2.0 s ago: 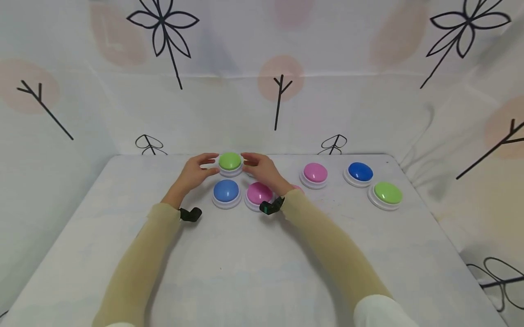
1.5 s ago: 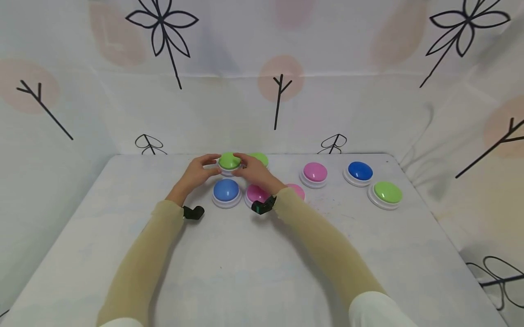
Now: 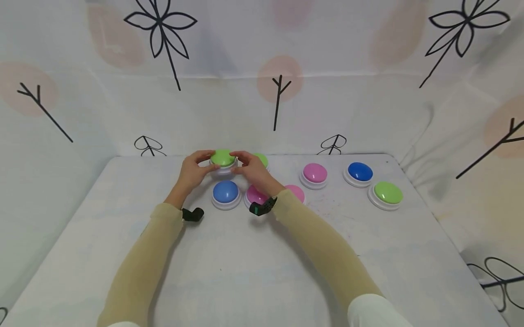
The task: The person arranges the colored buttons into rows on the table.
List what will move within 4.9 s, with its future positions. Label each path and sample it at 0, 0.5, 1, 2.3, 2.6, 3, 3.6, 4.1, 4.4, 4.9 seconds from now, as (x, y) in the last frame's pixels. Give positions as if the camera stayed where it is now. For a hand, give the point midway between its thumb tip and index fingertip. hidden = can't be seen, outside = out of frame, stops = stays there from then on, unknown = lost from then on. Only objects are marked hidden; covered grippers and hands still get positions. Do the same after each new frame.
green button with white base: (223, 161) (228, 160) (236, 164) (277, 185) (287, 190) (299, 194) (314, 199) (323, 200) (328, 198) (333, 200)
left hand: (223, 159) (227, 158) (236, 163) (276, 185) (286, 190) (299, 195) (315, 199) (323, 199) (330, 196) (336, 197)
right hand: (237, 162) (242, 161) (251, 164) (291, 184) (301, 189) (314, 194) (329, 200) (338, 200) (343, 199) (349, 203)

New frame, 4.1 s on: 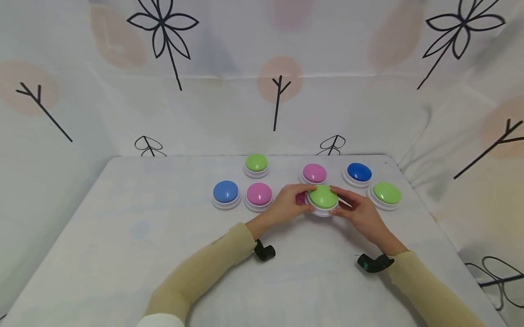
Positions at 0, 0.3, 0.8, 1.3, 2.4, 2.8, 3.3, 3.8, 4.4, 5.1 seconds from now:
left hand: (323, 199) (329, 196) (336, 196) (332, 196) (336, 189) (334, 184) (318, 174) (294, 163) (273, 153) (261, 153)
right hand: (338, 200) (343, 199) (348, 203) (344, 200) (346, 194) (346, 188) (339, 182) (327, 174) (310, 163) (285, 159)

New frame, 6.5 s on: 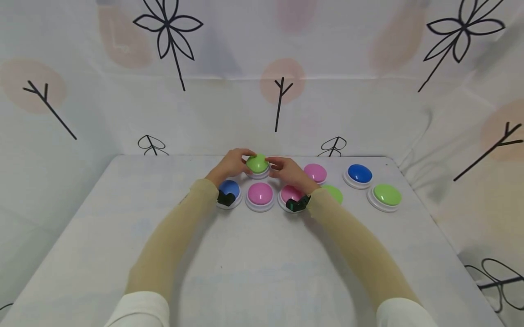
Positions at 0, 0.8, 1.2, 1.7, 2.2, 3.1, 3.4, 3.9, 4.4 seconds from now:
green button with white base: (257, 166) (260, 164) (262, 161) (265, 157) (265, 157) (266, 162) (265, 167) (262, 174) (256, 183)
left hand: (261, 164) (264, 161) (266, 158) (268, 152) (269, 154) (270, 160) (269, 165) (266, 173) (259, 182)
right hand: (275, 167) (276, 165) (277, 163) (279, 157) (280, 157) (280, 163) (279, 167) (277, 175) (271, 183)

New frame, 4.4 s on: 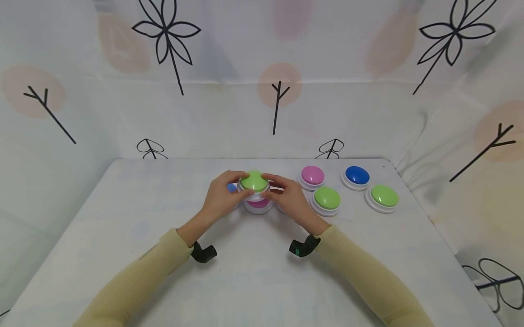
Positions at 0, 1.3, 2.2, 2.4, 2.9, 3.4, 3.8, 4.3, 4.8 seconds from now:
green button with white base: (254, 185) (232, 214) (224, 227) stops
left hand: (257, 184) (234, 213) (228, 227) stops
right hand: (269, 185) (246, 214) (239, 226) (239, 226) (238, 227) (239, 226) stops

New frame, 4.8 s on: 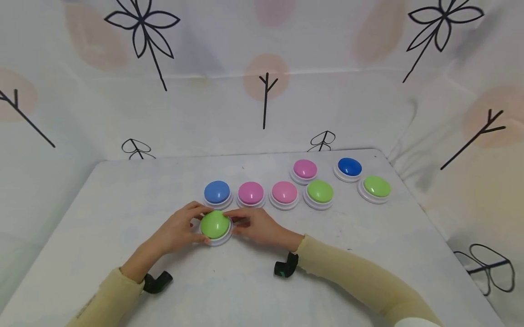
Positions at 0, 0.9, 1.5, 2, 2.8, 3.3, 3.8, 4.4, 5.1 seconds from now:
left hand: (219, 226) (231, 204) (256, 186) (276, 170) (299, 164) (305, 169) (307, 168) (307, 160) (308, 162)
right hand: (234, 225) (267, 203) (300, 185) (319, 170) (326, 170) (324, 170) (323, 169) (321, 163) (322, 164)

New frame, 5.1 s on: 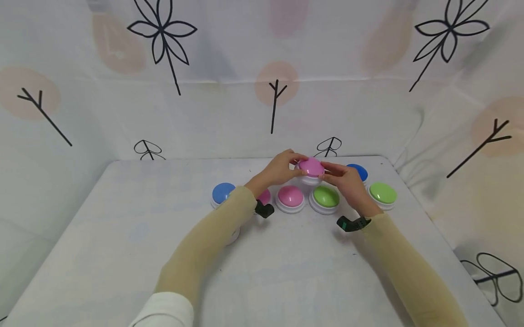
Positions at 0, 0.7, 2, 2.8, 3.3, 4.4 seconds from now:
pink button with white base: (310, 170) (308, 176) (290, 200) (272, 219) (264, 227) (262, 227)
left hand: (315, 167) (312, 173) (293, 198) (275, 216) (265, 225) (265, 226)
right hand: (328, 169) (326, 175) (307, 198) (288, 217) (278, 224) (275, 227)

